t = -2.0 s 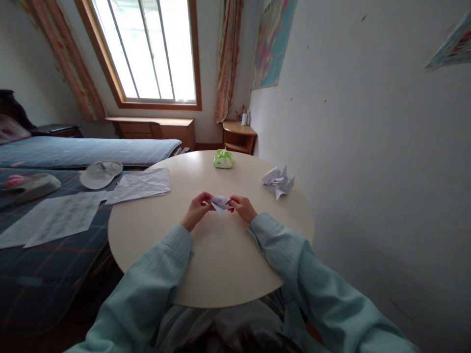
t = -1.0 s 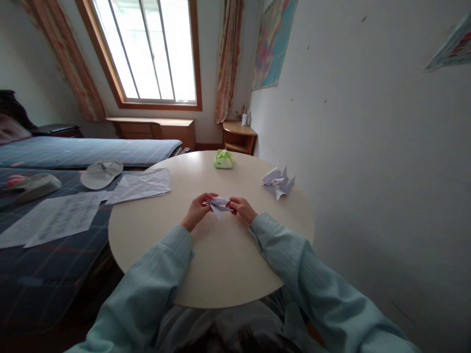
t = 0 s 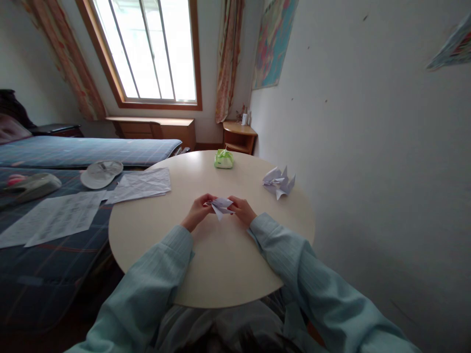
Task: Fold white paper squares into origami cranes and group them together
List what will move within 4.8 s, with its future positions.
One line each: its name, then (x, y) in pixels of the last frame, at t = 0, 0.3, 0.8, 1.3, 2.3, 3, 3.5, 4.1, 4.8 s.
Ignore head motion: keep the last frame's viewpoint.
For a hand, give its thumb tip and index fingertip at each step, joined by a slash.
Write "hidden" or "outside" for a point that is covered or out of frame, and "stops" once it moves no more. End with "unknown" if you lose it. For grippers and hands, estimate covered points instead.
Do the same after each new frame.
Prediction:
right hand: (227, 206)/(224, 207) (228, 204)/(221, 194) (229, 202)/(222, 201) (231, 203)/(224, 202) (227, 205)/(229, 211) (228, 209)/(236, 212) (227, 208)/(234, 212) (226, 208)/(233, 212) (227, 205)/(229, 208)

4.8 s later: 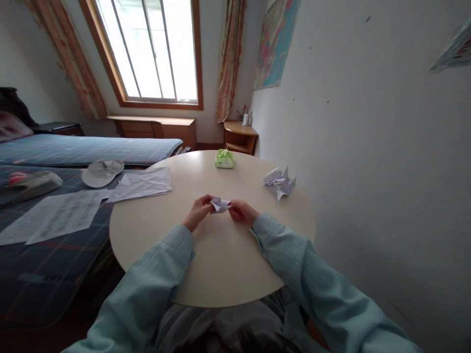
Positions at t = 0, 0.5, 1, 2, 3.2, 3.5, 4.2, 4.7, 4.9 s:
white origami crane: (221, 205) (222, 202) (227, 201) (224, 205) (226, 209) (225, 205) (219, 197) stops
left hand: (217, 206)/(217, 203) (217, 206)/(217, 202) (225, 211)/(224, 199) (215, 203)/(217, 200) (217, 206)/(228, 199) (217, 206)/(226, 201) (222, 204)/(222, 203) stops
right hand: (228, 205)/(230, 208) (230, 201)/(225, 198) (235, 195)/(230, 195) (233, 201)/(234, 206) (233, 206)/(240, 207) (233, 204)/(241, 207) (236, 188)/(236, 202) (235, 194)/(229, 200) (233, 197)/(227, 197)

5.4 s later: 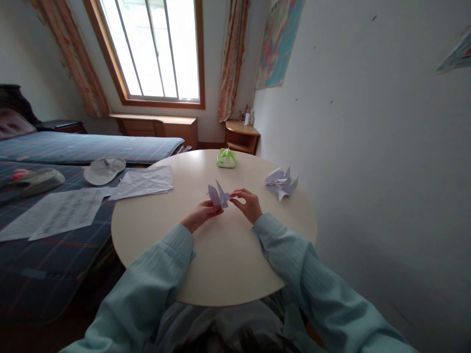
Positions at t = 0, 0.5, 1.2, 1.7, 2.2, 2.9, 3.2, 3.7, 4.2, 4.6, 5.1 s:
white origami crane: (219, 196) (224, 196) (226, 203) (226, 205) (227, 198) (222, 194) (222, 195) (221, 196) (221, 197) (223, 197) (225, 194)
left hand: (222, 208)/(223, 203) (222, 205)/(222, 198) (225, 207)/(221, 204) (221, 207)/(222, 205) (226, 207)/(221, 204) (219, 202)/(212, 200) (218, 201)/(211, 200) (216, 199)/(209, 199) (214, 204)/(210, 200) (217, 203)/(216, 197) (221, 200)/(219, 194)
right hand: (230, 200)/(229, 197) (232, 198)/(235, 202) (233, 200)/(234, 202) (234, 201)/(235, 201) (239, 190)/(240, 195) (237, 189)/(237, 200) (230, 198)/(230, 201) (230, 203)/(230, 204) (232, 202)/(228, 206) (232, 201)/(229, 206) (234, 193)/(236, 189)

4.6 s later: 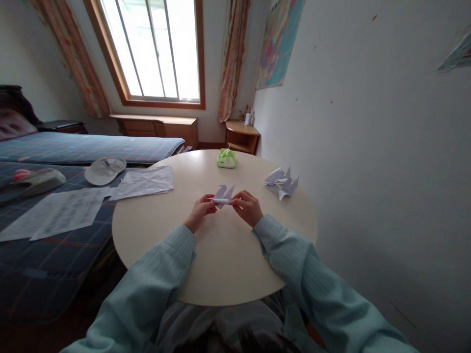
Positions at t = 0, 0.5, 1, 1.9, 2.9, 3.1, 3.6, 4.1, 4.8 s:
white origami crane: (223, 197) (225, 194) (226, 199) (225, 201) (225, 201) (226, 199) (274, 175) (321, 181) (299, 187)
right hand: (232, 201)/(229, 206) (234, 193)/(237, 189) (233, 198)/(232, 197) (232, 203)/(233, 203) (233, 203)/(233, 203) (233, 201)/(233, 202) (275, 182)/(276, 184) (323, 189)/(321, 187) (304, 192)/(308, 192)

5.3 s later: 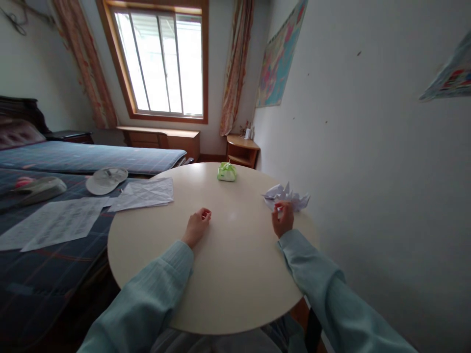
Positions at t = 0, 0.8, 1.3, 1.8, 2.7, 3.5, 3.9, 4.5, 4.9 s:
creased white paper square: (146, 193) (143, 193) (149, 190) (217, 208) (222, 219) (222, 221) (222, 221) (223, 220) (222, 213)
left hand: (209, 214)/(211, 215) (167, 202)/(167, 198) (160, 191)/(162, 188) (213, 220)/(216, 221) (223, 220)/(223, 210) (220, 220)/(222, 212) (220, 220)/(222, 212) (222, 227)/(224, 214) (211, 213)/(199, 201)
right hand: (276, 208)/(275, 206) (250, 208)/(247, 210) (250, 209)/(247, 211) (251, 201)/(250, 205) (237, 211)/(236, 205) (238, 213)/(237, 210) (238, 212)/(237, 210) (237, 214)/(240, 199) (239, 214)/(237, 208)

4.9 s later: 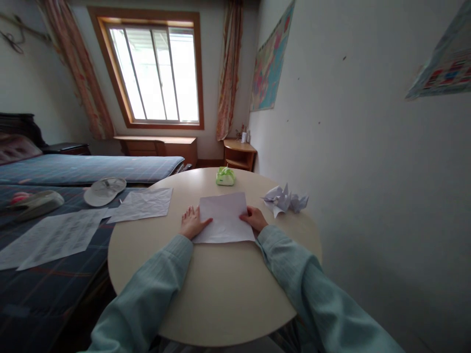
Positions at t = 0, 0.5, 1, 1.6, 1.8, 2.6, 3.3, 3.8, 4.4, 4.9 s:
creased white paper square: (224, 218) (224, 226) (224, 227) (221, 225) (221, 225) (223, 223) (225, 219) (225, 223) (221, 235) (219, 228)
left hand: (212, 218)/(199, 207) (204, 218)/(208, 215) (203, 219)/(210, 222) (194, 216)/(205, 216) (196, 216)/(206, 218) (195, 213)/(203, 215) (210, 218)/(207, 212) (205, 218)/(210, 213) (216, 228)/(217, 218) (214, 221)/(216, 215)
right hand: (240, 218)/(238, 211) (243, 217)/(240, 218) (244, 218)/(239, 221) (245, 218)/(236, 219) (246, 218)/(237, 221) (247, 216)/(239, 218) (246, 211)/(240, 216) (247, 202)/(240, 212) (232, 227)/(229, 215) (235, 224)/(228, 218)

